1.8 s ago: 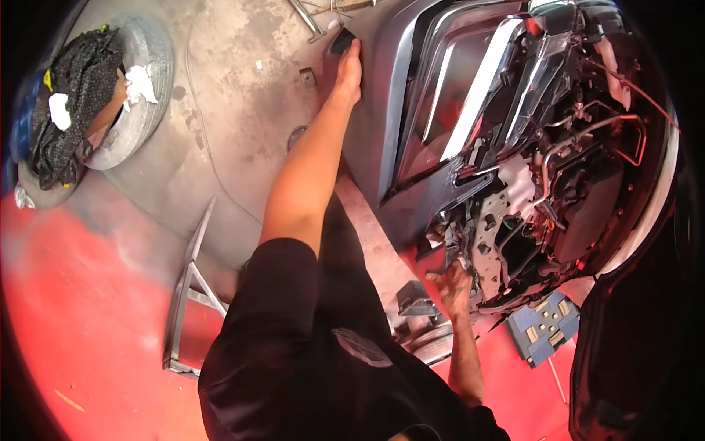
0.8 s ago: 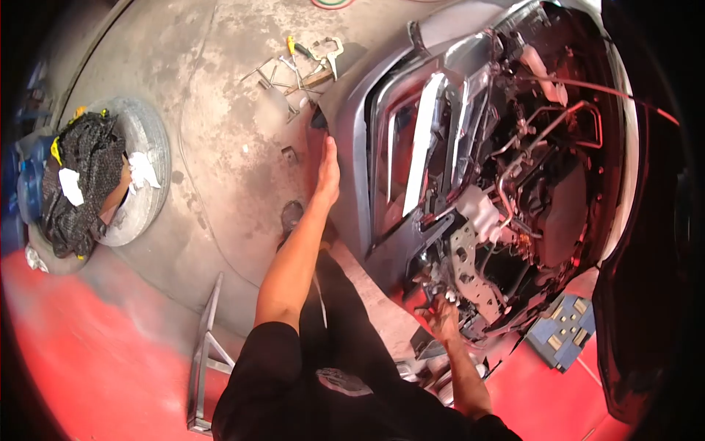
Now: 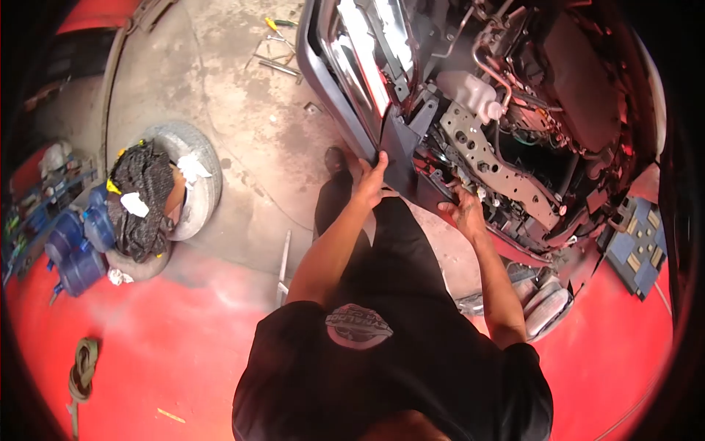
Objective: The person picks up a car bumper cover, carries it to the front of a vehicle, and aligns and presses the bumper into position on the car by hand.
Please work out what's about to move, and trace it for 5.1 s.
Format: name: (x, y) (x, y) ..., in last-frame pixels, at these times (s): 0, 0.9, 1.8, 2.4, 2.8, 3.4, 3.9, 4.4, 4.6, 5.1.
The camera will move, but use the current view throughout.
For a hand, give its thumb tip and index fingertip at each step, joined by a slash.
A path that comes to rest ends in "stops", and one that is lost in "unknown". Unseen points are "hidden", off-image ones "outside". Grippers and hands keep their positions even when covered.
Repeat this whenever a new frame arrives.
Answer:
dark gray car bumper cover: (394, 157) (336, 83) (345, 72) (331, 44) (318, 37) (313, 40) (303, 49) (311, 33) (308, 18) (296, 24)
left hand: (384, 152)/(365, 158) (300, 67)/(326, 75) (301, 57)/(321, 59) (301, 52)/(320, 55) (298, 53)/(319, 56) (302, 53)/(316, 60) (303, 14)/(304, 14) (306, 13)/(305, 5) (305, 14)/(304, 6) outside
right hand: (444, 205)/(451, 191) (443, 204)/(455, 198) (446, 214)/(455, 204) outside outside outside outside outside outside outside

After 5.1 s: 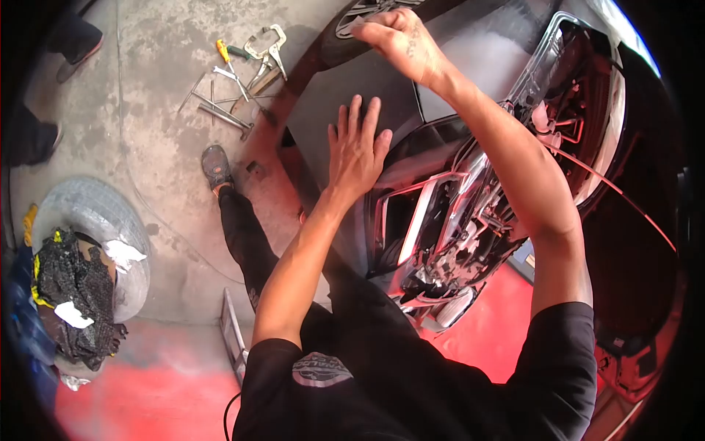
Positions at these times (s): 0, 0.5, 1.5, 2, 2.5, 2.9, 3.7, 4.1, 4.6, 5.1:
dark gray car bumper cover: (347, 160) (349, 153) (358, 148) (387, 151) (390, 152) (362, 182) (355, 195) (361, 174) (374, 159) (351, 155)
left hand: (389, 135)/(376, 101) (379, 134)/(371, 101) (377, 27)/(354, 6) (426, 42)/(401, 14) (434, 53)/(417, 29) (396, 112)/(387, 84) (379, 146)/(372, 117) (387, 135)/(385, 108) (428, 45)/(419, 22) (400, 18)/outside
right hand: (357, 42)/(366, 56) (376, 152)/(370, 128) (351, 224)/(346, 198) (353, 226)/(348, 202) (356, 223)/(348, 198) (354, 243)/(343, 218) (349, 241)/(339, 220) (344, 236)/(341, 208) (347, 228)/(341, 200) (344, 226)/(343, 198)

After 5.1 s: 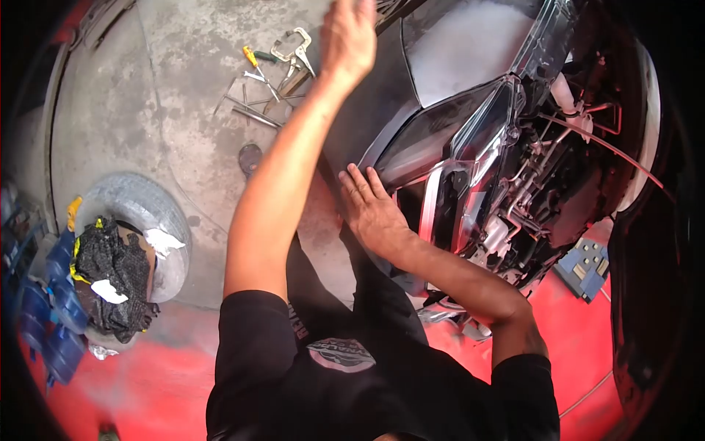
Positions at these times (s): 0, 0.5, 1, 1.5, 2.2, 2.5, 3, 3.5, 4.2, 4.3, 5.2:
dark gray car bumper cover: (358, 149) (362, 150) (363, 146) (355, 163) (361, 210) (376, 255) (397, 263) (428, 282) (479, 308) (483, 305) (489, 290)
left hand: (374, 2)/outside (418, 24)/(392, 1) (394, 16)/(393, 28) (401, 82)/(395, 54) (374, 154)/(387, 112) (365, 174)/(374, 129) (372, 226)/(343, 190) (371, 262)/(362, 230) (485, 327)/(496, 320) (485, 323)/(500, 318) (492, 306)/(494, 300)
right hand: (350, 221)/(351, 192) (354, 222)/(350, 195) (355, 215)/(353, 192) (357, 223)/(347, 191) (389, 311)/(390, 293) (414, 325)/(414, 313) (454, 311)/(448, 304) (452, 306)/(447, 298) (474, 318)/(468, 306) (473, 316)/(472, 304) (500, 286)/(497, 280)

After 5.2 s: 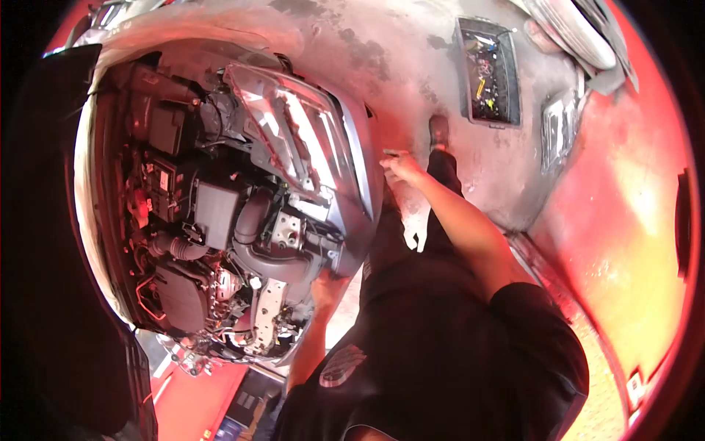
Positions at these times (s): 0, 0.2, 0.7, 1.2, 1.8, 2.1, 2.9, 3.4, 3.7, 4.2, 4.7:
dark gray car bumper cover: (361, 226) (359, 214) (360, 142) (360, 142) (358, 112) (327, 95) (321, 102) (320, 104) (314, 98) (319, 111) (323, 113)
left hand: (345, 276)/(334, 274) (346, 272)/(333, 272) (399, 132)/(386, 135) (464, 51)/(456, 51) (360, 149)/(356, 150) (364, 141)/(356, 155) (353, 108)/(343, 123) stops
right hand: (381, 162)/(383, 153) (366, 133)/(367, 124) (359, 107)/(355, 95) (394, 54)/(385, 56) (309, 65)/(299, 69) (306, 68)/(298, 71) (320, 84)/(315, 87) (322, 88)/(313, 93) (314, 78)/(307, 84) (318, 92)/(319, 97) (316, 101)/(315, 108)

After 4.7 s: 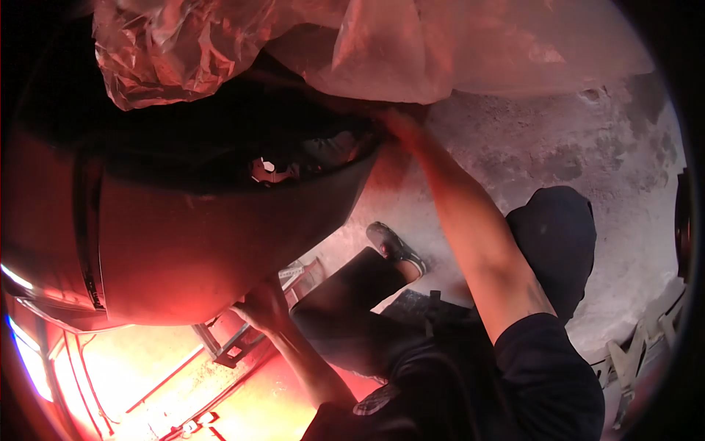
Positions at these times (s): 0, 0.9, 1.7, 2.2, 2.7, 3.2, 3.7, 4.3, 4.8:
dark gray car bumper cover: (209, 243) (207, 231) (204, 244) (204, 243) (207, 242) (198, 247) (208, 244) (229, 248) (225, 251)
left hand: (218, 298)/(230, 257) (213, 302)/(223, 256) (213, 307)/(226, 252) (212, 303)/(226, 253) (213, 303)/(229, 252) (212, 305)/(221, 255) (214, 313)/(221, 254) (222, 299)/(225, 268) (211, 299)/(207, 266)
right hand: (371, 101)/(364, 96) (317, 128)/(306, 115) (291, 164)/(268, 152) (288, 206)/(280, 160) (293, 202)/(276, 158) (283, 199)/(270, 153) (304, 180)/(296, 146) (333, 150)/(330, 130) (320, 153)/(310, 136)

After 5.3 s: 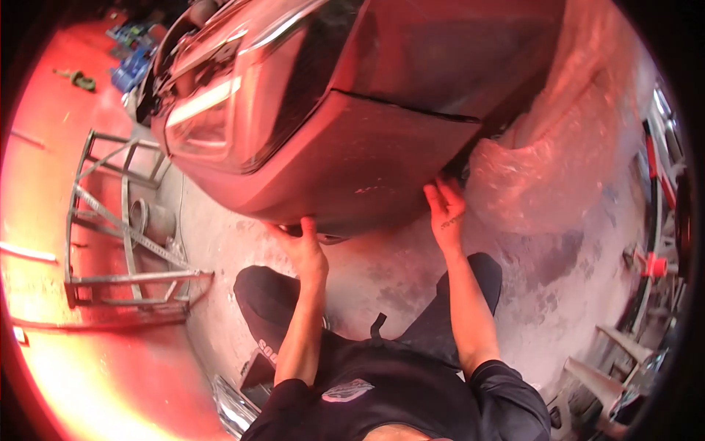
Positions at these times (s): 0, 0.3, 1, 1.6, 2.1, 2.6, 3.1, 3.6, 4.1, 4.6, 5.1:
dark gray car bumper cover: (325, 182) (314, 173) (300, 179) (288, 177) (278, 178) (271, 181) (310, 188) (328, 176) (306, 180) stops
left hand: (307, 217)/(265, 208) (306, 218)/(268, 207) (286, 216)/(266, 203) (285, 214)/(279, 204) (274, 217)/(271, 206) (275, 213)/(277, 208) (272, 216)/(261, 203) (229, 210)/(226, 204) (214, 197)/(214, 196) (173, 283)/(187, 278) (112, 198)/(123, 196)
right hand: (433, 188)/(431, 188) (415, 257)/(439, 250) (379, 255)/(415, 253) (378, 196)/(416, 206) (450, 169)/(469, 185) (477, 159)/(475, 167) (331, 202)/(368, 199) (277, 209)/(265, 203) (298, 213)/(273, 189) (272, 259)/(292, 217) (128, 183)/(141, 176)

